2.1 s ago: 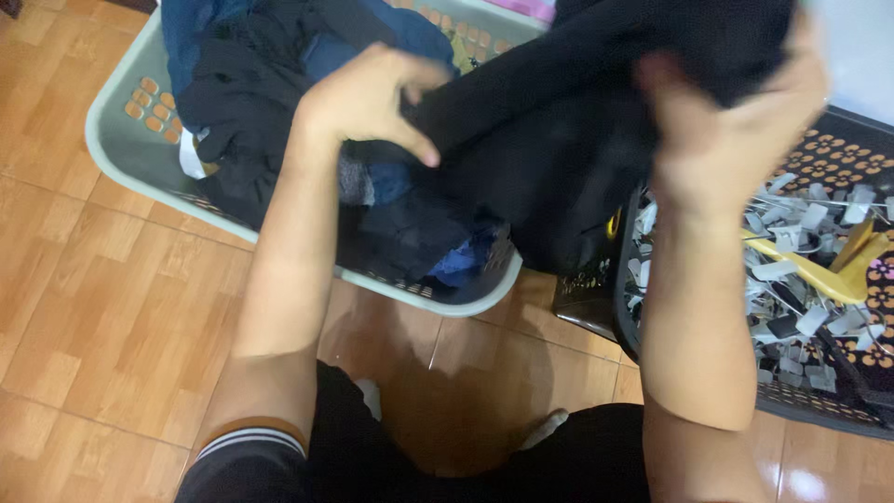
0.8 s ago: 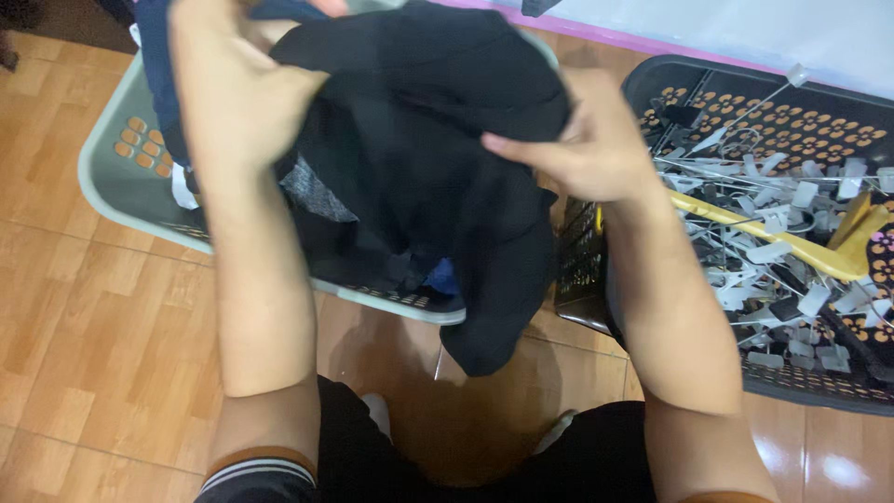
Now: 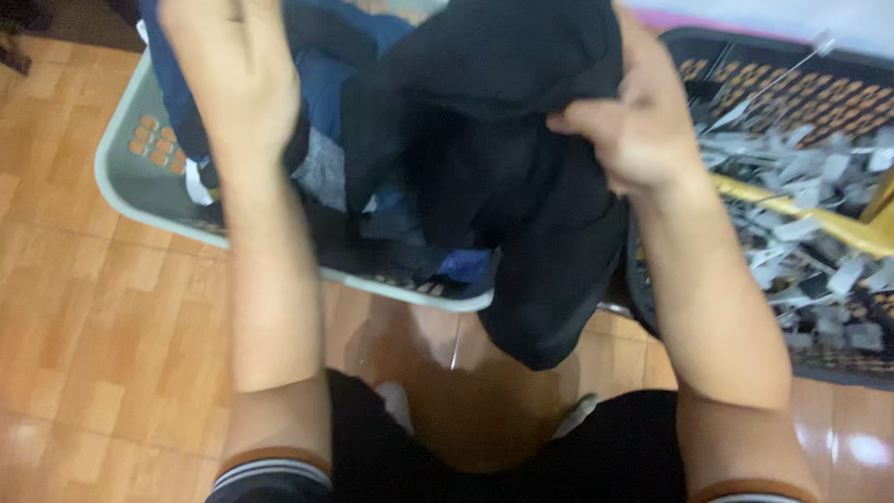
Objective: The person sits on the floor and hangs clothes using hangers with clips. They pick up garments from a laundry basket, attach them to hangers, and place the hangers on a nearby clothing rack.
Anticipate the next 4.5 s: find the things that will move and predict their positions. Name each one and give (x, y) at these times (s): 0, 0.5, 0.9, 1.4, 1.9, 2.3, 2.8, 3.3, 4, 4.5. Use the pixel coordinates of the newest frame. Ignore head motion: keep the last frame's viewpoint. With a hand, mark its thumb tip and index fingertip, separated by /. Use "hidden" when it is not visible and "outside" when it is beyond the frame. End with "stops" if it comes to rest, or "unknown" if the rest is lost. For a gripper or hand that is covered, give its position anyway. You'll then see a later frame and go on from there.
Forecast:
black shorts with buckled belt: (510, 154) (506, 156) (505, 177) (504, 170) (513, 183) (507, 170) (506, 165) (508, 163) stops
left hand: outside (388, 27)/outside (478, 141)/(465, 98) (462, 107)/(457, 90) (513, 118)/(502, 104) (457, 93)/(450, 78) (469, 100)/(459, 82) (474, 136)/(471, 82) (472, 131)/(480, 85) outside
right hand: (567, 119)/(555, 19) (561, 130)/(539, 34) (545, 131)/(530, 30) (540, 134)/(525, 29) (525, 125)/(513, 42) (538, 121)/(526, 28) (546, 122)/(533, 25) (546, 126)/(536, 20) (544, 125)/(533, 19) (560, 127)/(547, 12)

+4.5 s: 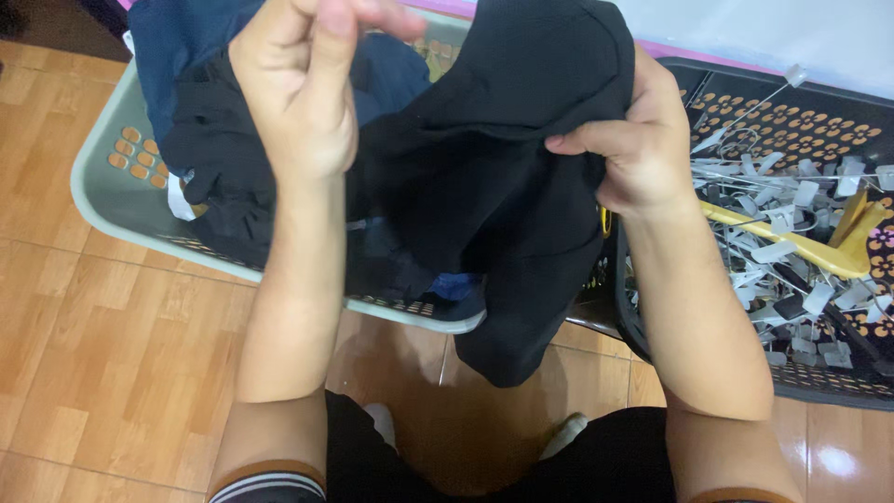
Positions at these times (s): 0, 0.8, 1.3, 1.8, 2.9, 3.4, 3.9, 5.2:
black shorts with buckled belt: (510, 182) (501, 182) (500, 181) (504, 175) (423, 172) (499, 186) (529, 183) (457, 186)
left hand: (361, 8)/(393, 20) (387, 57)/(383, 29) (419, 123)/(414, 90) (343, 24)/(354, 13) unknown
right hand: (563, 154)/(554, 44) (568, 152)/(561, 45) (572, 150)/(566, 39) (573, 149)/(568, 35) (495, 230)/(467, 126) (569, 140)/(569, 100) (600, 152)/(597, 89) (547, 227)/(544, 182)

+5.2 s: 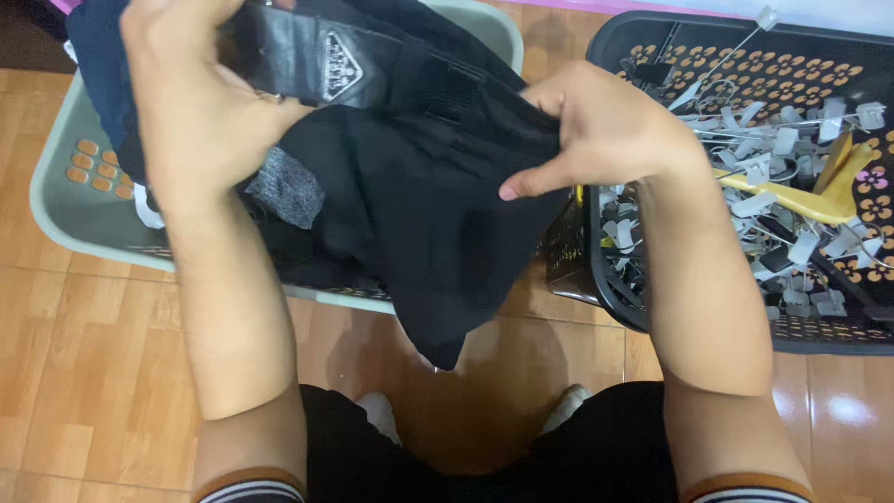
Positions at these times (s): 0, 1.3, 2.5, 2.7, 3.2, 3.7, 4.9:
black shorts with buckled belt: (419, 168) (365, 185) (439, 169) stops
metal hanger with white clips: hidden hidden (728, 169) (726, 176) (700, 168) (717, 161) (376, 199)
left hand: (295, 93)/(275, 12) (258, 128)/(230, 92) (635, 220)/(678, 182) (643, 209)/(682, 176) (633, 206)/(672, 179) (642, 187)/(643, 178) (409, 206)/(400, 186)
right hand: (506, 199)/(500, 153) (515, 179)/(509, 124) (757, 158)/(767, 143) (764, 159)/(777, 152) (759, 140)/(765, 134) (772, 144)/(781, 138) (504, 179)/(501, 152)

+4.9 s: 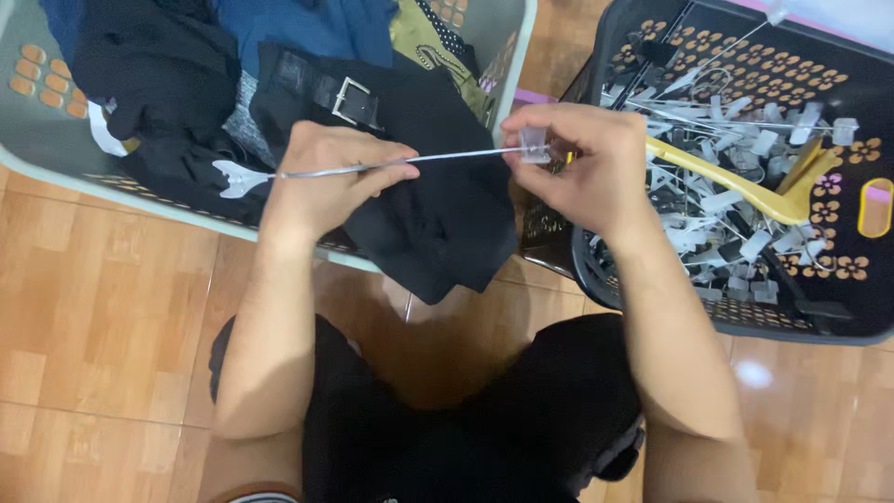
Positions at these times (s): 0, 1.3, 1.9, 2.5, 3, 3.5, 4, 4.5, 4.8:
black shorts with buckled belt: (419, 189) (419, 189) (410, 183) (398, 181) (332, 183) (271, 167) (279, 204) (340, 209) (371, 206)
metal hanger with white clips: (384, 165) (583, 134) (529, 134) (516, 136) (433, 136) (355, 98) (352, 145) (362, 141) (361, 112)
left hand: (417, 176)/(409, 153) (424, 195)/(434, 111) (311, 120)/(276, 74) (314, 188)/(270, 148) (256, 190)/(213, 137) (230, 92)/(210, 91) (269, 128)/(251, 132) (251, 202)/(203, 183) (227, 136)/(194, 138)
right hand: (514, 159)/(516, 133) (588, 139)/(589, 139) (513, 171)/(531, 145) (474, 180)/(498, 133) (386, 179)/(412, 147) (354, 128)/(390, 102) (266, 159)/(263, 53) (301, 131)/(274, 90) (336, 133)/(301, 47)

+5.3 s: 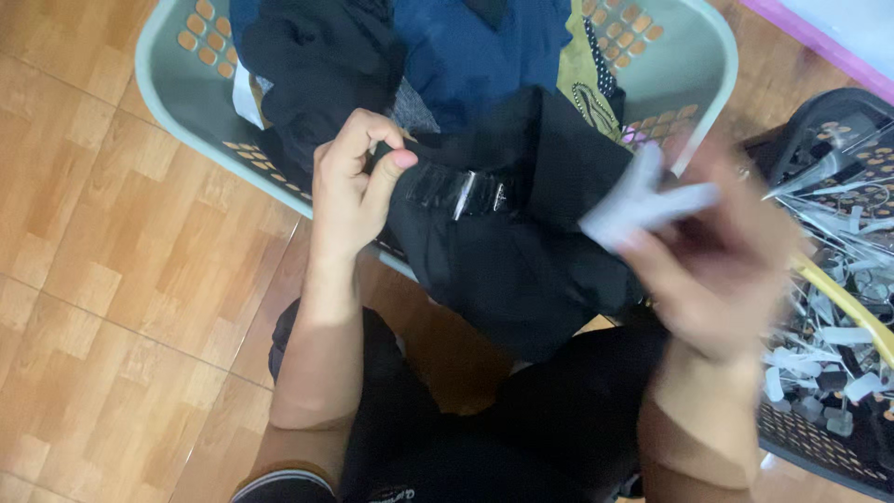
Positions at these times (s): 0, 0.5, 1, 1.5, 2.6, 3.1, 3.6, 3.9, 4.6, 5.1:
black shorts with buckled belt: (517, 231) (520, 263) (510, 250) (517, 236) (521, 265) (518, 268) (519, 272) (521, 268) (522, 270) (524, 280)
metal hanger with white clips: (684, 189) (572, 186) (599, 187) (615, 184) (554, 165) (542, 167) (532, 152) (537, 148) (538, 166) (542, 162)
left hand: (419, 144)/(398, 144) (406, 212)/(383, 192) (454, 233)/(435, 162) (435, 175)/(433, 157) (434, 209)/(423, 188) (431, 216)/(419, 196) (388, 212)/(413, 204) (426, 217)/(416, 201) (432, 205)/(428, 188) (434, 199)/(426, 168)
right hand: (601, 249)/(660, 146) (436, 225)/(459, 167) (495, 162)/(510, 165) (583, 178)/(553, 141) (468, 233)/(485, 182) (459, 219)/(485, 193) (451, 237)/(468, 204) (449, 232)/(465, 198) (456, 219)/(460, 180) (437, 212)/(451, 168)

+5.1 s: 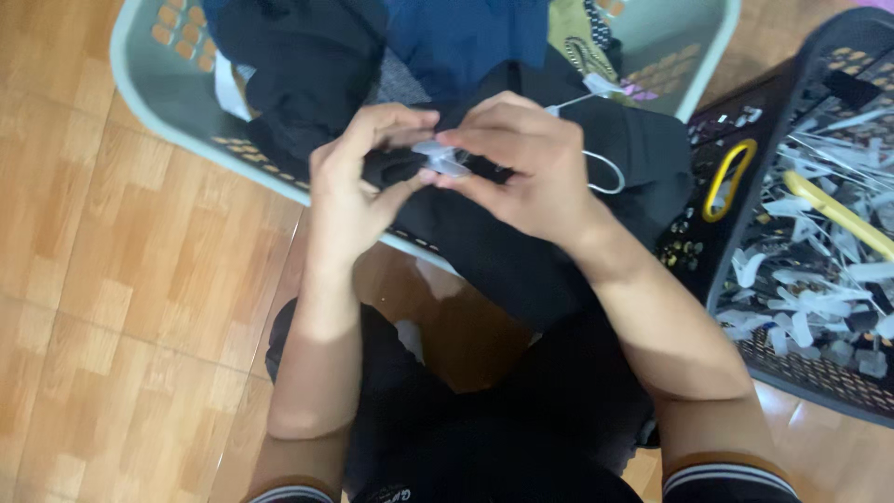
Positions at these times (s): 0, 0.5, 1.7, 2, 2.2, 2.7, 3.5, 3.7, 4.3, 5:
black shorts with buckled belt: (531, 245) (523, 193) (511, 201) (498, 194) (502, 206) (511, 192) (522, 248) (515, 254) (513, 246) (520, 245)
metal hanger with white clips: (538, 116) (503, 68) (467, 107) (454, 72) (448, 30) (464, 52) (566, 176) (557, 165) (532, 139) (536, 135)
left hand: (430, 171)/(417, 138) (334, 116)/(317, 97) (289, 119)/(275, 98) (274, 110)/(267, 94) (272, 106)/(268, 88) (265, 106)/(264, 85) (443, 181)/(421, 151) (440, 184)/(414, 158) (437, 182)/(410, 159) (433, 172)/(408, 152)
right hand: (434, 183)/(443, 134) (440, 174)/(452, 102) (589, 117)/(589, 74) (616, 125)/(661, 88) (610, 173)/(654, 150) (656, 116)/(709, 21) (445, 197)/(452, 124) (446, 187)/(447, 134) (440, 190)/(443, 146) (446, 177)/(453, 133)

